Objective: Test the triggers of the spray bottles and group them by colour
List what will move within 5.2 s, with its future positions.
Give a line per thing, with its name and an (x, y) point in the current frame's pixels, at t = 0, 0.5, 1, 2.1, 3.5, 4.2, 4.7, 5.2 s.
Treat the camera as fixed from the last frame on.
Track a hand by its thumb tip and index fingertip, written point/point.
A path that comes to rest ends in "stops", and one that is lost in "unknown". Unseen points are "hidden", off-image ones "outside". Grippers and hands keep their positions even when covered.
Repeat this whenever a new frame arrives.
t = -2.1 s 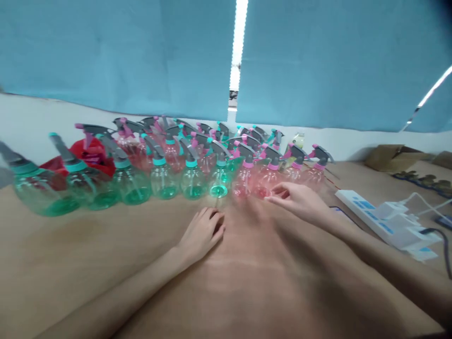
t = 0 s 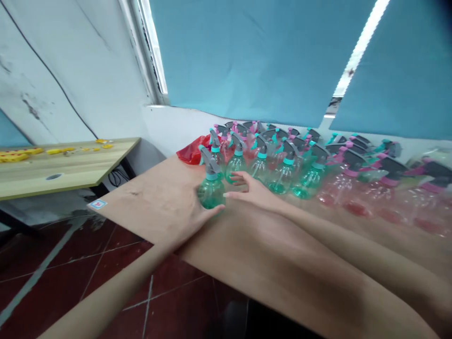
green spray bottle with grey trigger head: hidden (341, 218) (440, 235) (447, 212) (425, 213) (428, 214) (428, 217) (425, 217)
right hand: (226, 196)/(230, 175) (326, 195)/(321, 179) (410, 215)/(396, 193) (409, 205)/(409, 203) (399, 203)/(386, 186) (397, 205)/(390, 200) (397, 207)/(385, 197) unknown

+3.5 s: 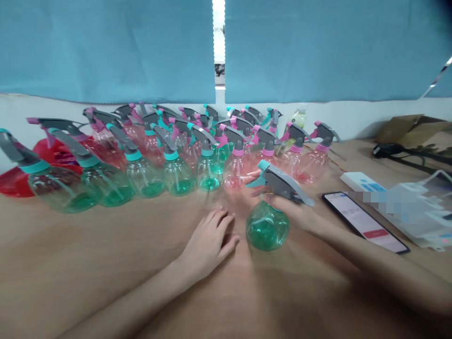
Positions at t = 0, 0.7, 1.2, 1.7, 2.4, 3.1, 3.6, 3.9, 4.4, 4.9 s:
right hand: (262, 196)/(250, 180) (262, 197)/(257, 194) (265, 198)/(255, 190) unknown

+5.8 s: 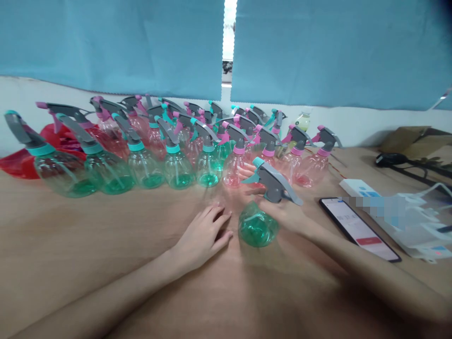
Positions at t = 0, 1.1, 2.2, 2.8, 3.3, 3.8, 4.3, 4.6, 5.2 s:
right hand: (255, 198)/(244, 186) (255, 196)/(253, 198) (258, 199)/(251, 192) (254, 197)/(244, 185) (256, 199)/(241, 176) (250, 199)/(248, 193) (252, 198)/(250, 195) (255, 199)/(252, 196) (255, 199)/(254, 198)

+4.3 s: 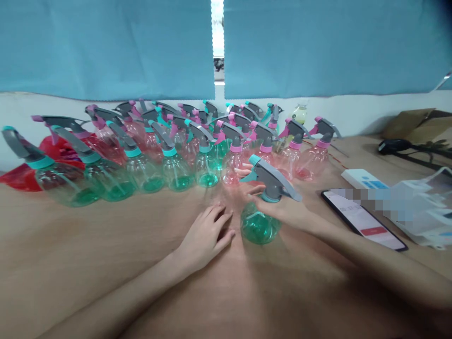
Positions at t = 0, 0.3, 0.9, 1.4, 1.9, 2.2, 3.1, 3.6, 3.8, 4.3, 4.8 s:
green spray bottle with grey trigger head: (263, 213) (262, 213) (262, 212) (264, 214) (262, 214) (256, 217) (90, 267) (10, 270) outside outside (21, 194)
green spray bottle with grey trigger head: (62, 180) (62, 180) (62, 180) (62, 180) (62, 180) (62, 180) (62, 180) (62, 180) (62, 180) (62, 180) (69, 192)
left hand: (233, 230)/(234, 215) (233, 230)/(234, 215) (233, 231)/(233, 215) (233, 230)/(234, 215) (233, 231)/(233, 215) (238, 247)/(237, 212) (124, 278)/(85, 245) (55, 265)/(12, 241) (13, 253)/outside (25, 216)/outside (49, 197)/outside
right hand: (252, 196)/(249, 193) (254, 197)/(251, 194) (255, 197)/(253, 196) (257, 197)/(253, 190) (254, 196)/(251, 198) (245, 196)/(242, 192) (48, 253)/(45, 220) outside outside/(14, 197) (35, 193)/(67, 163) (15, 199)/(64, 166)

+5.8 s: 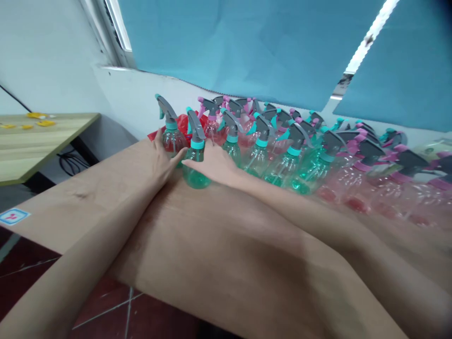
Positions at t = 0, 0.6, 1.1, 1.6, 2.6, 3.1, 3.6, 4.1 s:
green spray bottle with grey trigger head: (197, 163) (258, 197) (315, 211) (343, 220) (368, 221) (370, 221) (380, 224) (376, 223)
left hand: (188, 149)/(164, 128) (219, 174)/(212, 150) (324, 241)/(321, 191) (352, 251)/(347, 198) (338, 255)/(326, 212) (339, 256)/(321, 215) (335, 254)/(321, 215) (337, 254)/(324, 217)
right hand: (184, 161)/(202, 148) (261, 209)/(257, 177) (338, 225)/(323, 198) (382, 222)/(359, 200) (375, 206)/(367, 174) (379, 206)/(369, 182) (387, 207)/(390, 191) (385, 209)/(371, 178)

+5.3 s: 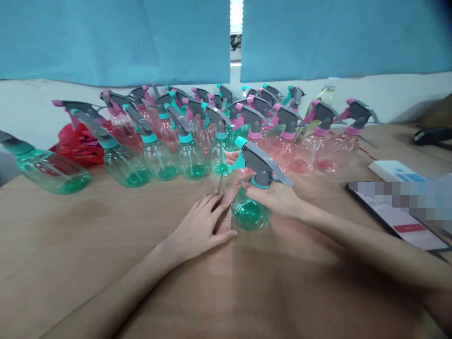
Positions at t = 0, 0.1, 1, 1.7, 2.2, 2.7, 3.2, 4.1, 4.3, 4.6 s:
right hand: (246, 188)/(228, 159) (245, 188)/(228, 159) (246, 188)/(236, 183) (248, 188)/(242, 190) (248, 187)/(240, 176) (245, 188)/(228, 167) (237, 189)/(229, 165) (248, 189)/(231, 164) (243, 189)/(228, 157) (246, 189)/(227, 169)

